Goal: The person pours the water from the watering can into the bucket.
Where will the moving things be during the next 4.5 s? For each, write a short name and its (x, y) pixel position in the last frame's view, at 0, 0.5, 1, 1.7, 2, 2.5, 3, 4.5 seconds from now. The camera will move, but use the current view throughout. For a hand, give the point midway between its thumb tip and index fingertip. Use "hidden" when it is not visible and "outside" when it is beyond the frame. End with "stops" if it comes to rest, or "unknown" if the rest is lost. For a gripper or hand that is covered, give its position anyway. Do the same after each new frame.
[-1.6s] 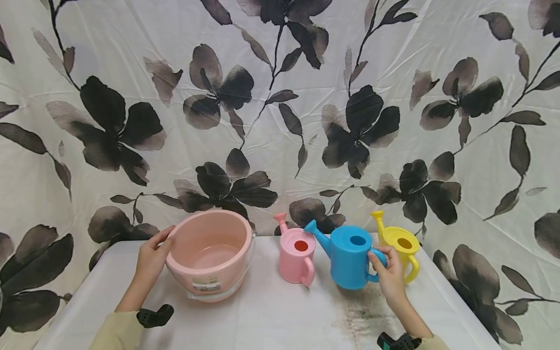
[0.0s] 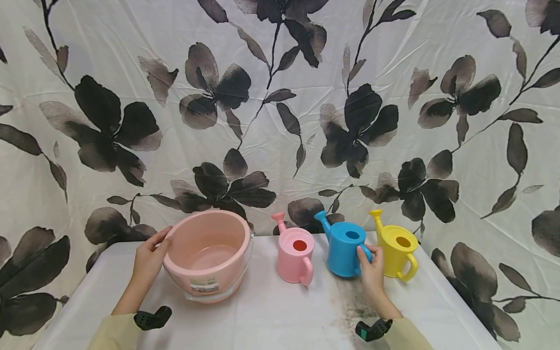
right hand: (353, 244) (350, 246) (346, 251) (346, 258) (352, 261) (398, 257) (405, 254) (400, 256)

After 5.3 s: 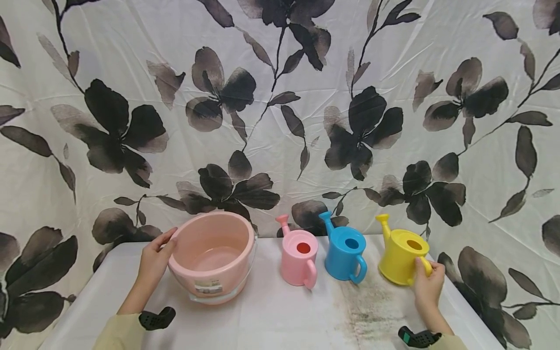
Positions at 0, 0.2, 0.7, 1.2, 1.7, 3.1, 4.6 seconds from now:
yellow watering can: (403, 257) (406, 255) (409, 252) (406, 249) hidden (328, 256) (285, 243)
right hand: (411, 257) (416, 254) (423, 251) (422, 248) unknown

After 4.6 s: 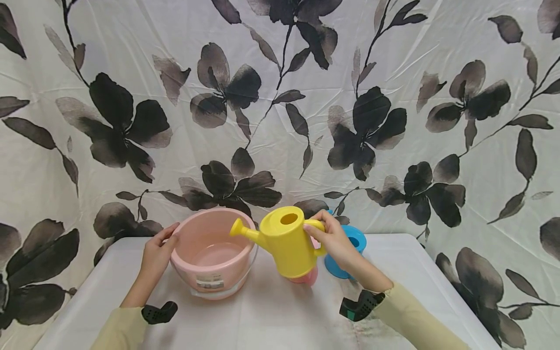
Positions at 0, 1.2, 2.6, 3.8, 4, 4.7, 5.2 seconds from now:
yellow watering can: (288, 241) (278, 232) (275, 226) (271, 227) stops
right hand: (298, 225) (284, 212) (276, 206) (272, 206) stops

